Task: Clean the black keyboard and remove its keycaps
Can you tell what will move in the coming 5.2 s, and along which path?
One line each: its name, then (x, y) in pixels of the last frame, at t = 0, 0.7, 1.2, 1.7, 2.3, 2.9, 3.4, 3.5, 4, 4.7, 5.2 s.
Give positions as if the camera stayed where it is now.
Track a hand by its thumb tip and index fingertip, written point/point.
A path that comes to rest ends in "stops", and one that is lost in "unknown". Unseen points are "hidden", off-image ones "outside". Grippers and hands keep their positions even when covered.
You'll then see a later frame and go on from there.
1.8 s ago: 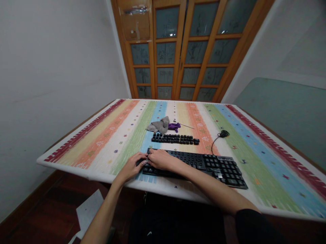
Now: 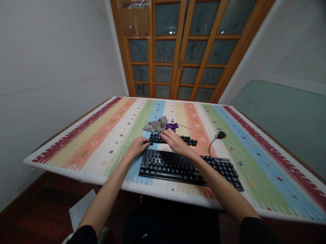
dark keycap puller: (162, 136) (161, 144) (157, 156) (149, 156) (152, 148) (159, 144) (167, 142) (168, 143) (165, 150) (164, 153) (162, 154)
black keycap: hidden hidden hidden hidden (147, 154) (153, 153) (154, 143) (154, 143) hidden hidden hidden
left hand: (149, 144)/(151, 143) (147, 144)/(149, 141) (146, 164)/(149, 161) (147, 165)/(149, 162) (148, 164)/(150, 162) (153, 160)/(152, 158) (154, 145)/(154, 145) stops
right hand: (162, 135)/(159, 139) (154, 150)/(154, 150) (150, 160)/(150, 159) (145, 162)/(147, 161) (148, 150)/(150, 154) (155, 150)/(154, 151) (162, 146)/(161, 147) (162, 148)/(161, 149) (158, 156)/(157, 156) (156, 159)/(156, 159) (155, 159)/(155, 159)

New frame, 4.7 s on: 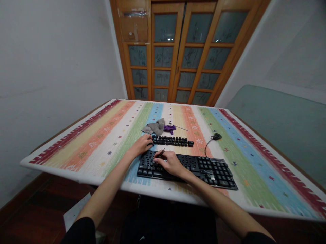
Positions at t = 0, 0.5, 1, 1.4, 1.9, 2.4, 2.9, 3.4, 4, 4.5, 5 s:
dark keycap puller: (161, 153) (160, 154) (161, 153) (161, 154) (156, 155) (154, 149) (158, 146) (163, 147) (163, 149) (165, 148) (168, 146)
left hand: (151, 145)/(153, 146) (151, 146)/(153, 145) (151, 146)/(153, 144) (149, 157)/(151, 157) (148, 162)/(152, 163) (146, 162)/(150, 163) (153, 164)/(154, 159) (156, 158)/(155, 157) (157, 157)/(152, 150) (157, 155)/(156, 151) (157, 153)/(158, 151)
right hand: (154, 159)/(154, 159) (153, 159)/(153, 159) (154, 158)/(154, 158) (155, 159)/(154, 158) (150, 161)/(150, 161) (149, 154)/(151, 157) (153, 149)/(154, 152) (158, 151)/(158, 153) (161, 152)/(158, 151) (163, 151)/(160, 149) (163, 149)/(161, 149)

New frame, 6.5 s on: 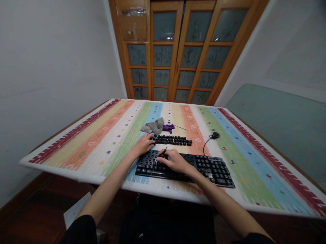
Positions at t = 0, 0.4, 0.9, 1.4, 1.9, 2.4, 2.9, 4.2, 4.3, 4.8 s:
dark keycap puller: (164, 152) (163, 153) (156, 151) (161, 145) (164, 147) (168, 147) (169, 152) (160, 151) (160, 150) (165, 147)
black keycap: hidden hidden hidden (156, 153) (158, 156) (156, 149) (157, 144) hidden hidden (157, 145)
left hand: (153, 145)/(156, 145) (151, 150)/(154, 150) (151, 159)/(154, 158) (153, 160)/(156, 158) (156, 161)/(157, 159) (155, 152)/(155, 150) (157, 146)/(157, 145) (156, 157)/(156, 157) (155, 157)/(156, 158) (157, 160)/(159, 158)
right hand: (156, 159)/(157, 159) (156, 159)/(156, 159) (151, 158)/(152, 157) (156, 150)/(157, 152) (159, 153)/(158, 154) (162, 152)/(163, 153) (163, 158)/(163, 158) (156, 157)/(157, 157) (156, 155)/(156, 156) (160, 151)/(160, 154)

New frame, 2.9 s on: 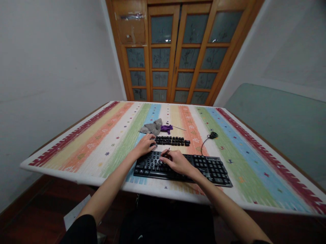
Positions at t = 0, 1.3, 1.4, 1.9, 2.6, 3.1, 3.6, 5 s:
dark keycap puller: (166, 152) (158, 151) (157, 151) (162, 148) (167, 148) (171, 149) (169, 154) (167, 149)
black keycap: hidden hidden hidden (157, 156) (158, 154) (157, 146) hidden (157, 145)
left hand: (155, 147)/(155, 146) (153, 158)/(154, 158) (153, 158)/(154, 158) (155, 161)/(157, 159) (157, 159)/(157, 158) (158, 148)/(158, 147) (157, 147)/(156, 146) (159, 164)/(160, 160)
right hand: (160, 158)/(160, 158) (153, 158)/(154, 157) (153, 156)/(154, 157) (157, 151)/(158, 154) (162, 151)/(161, 152) (165, 153)/(165, 154) (163, 159)/(162, 159) (162, 152)/(162, 155)

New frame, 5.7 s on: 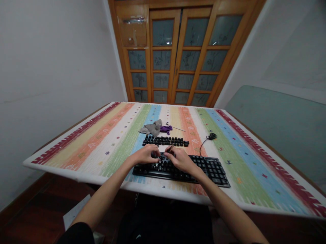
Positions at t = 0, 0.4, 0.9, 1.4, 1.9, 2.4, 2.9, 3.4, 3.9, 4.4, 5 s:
dark keycap puller: (169, 150) (171, 154) (169, 157) (169, 156) (165, 154) (168, 147) (174, 147) (176, 151) (180, 148) (178, 154) (173, 156)
black keycap: (158, 155) (161, 146) hidden hidden hidden (160, 146) hidden hidden hidden hidden hidden
black keycap: hidden hidden hidden hidden hidden (163, 156) (167, 155) (168, 155) (167, 148) (164, 145) hidden
left hand: (160, 160)/(159, 158) (159, 148)/(160, 148) (159, 147)/(159, 147) (158, 147)/(159, 146) (157, 150)/(159, 150) (160, 162)/(161, 160) (168, 162)/(170, 150) (168, 160)/(168, 153) (167, 150)/(168, 148) (164, 147)/(165, 148) (163, 148)/(164, 146)
right hand: (165, 153)/(164, 155) (165, 158)/(165, 159) (164, 161)/(164, 161) (164, 161)/(163, 160) (160, 161)/(161, 159) (164, 152)/(164, 155) (170, 152)/(168, 151) (173, 154)/(170, 153) (175, 150)/(174, 150) (173, 160)/(172, 159) (169, 162)/(167, 160)

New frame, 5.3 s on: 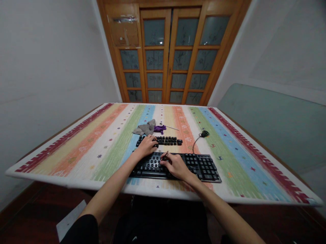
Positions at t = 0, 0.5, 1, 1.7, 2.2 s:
dark keycap puller: (166, 155) (166, 154) (161, 152) (167, 148) (173, 148)
black keycap: hidden hidden hidden (163, 156) (162, 150)
left hand: (156, 147)/(157, 146) (156, 148)/(157, 147) (155, 156)/(156, 155) (163, 163)/(163, 159) (161, 152)/(161, 151)
right hand: (161, 161)/(160, 160) (161, 161)/(160, 160) (158, 158)/(158, 157) (164, 152)/(162, 152) (168, 153)/(167, 154)

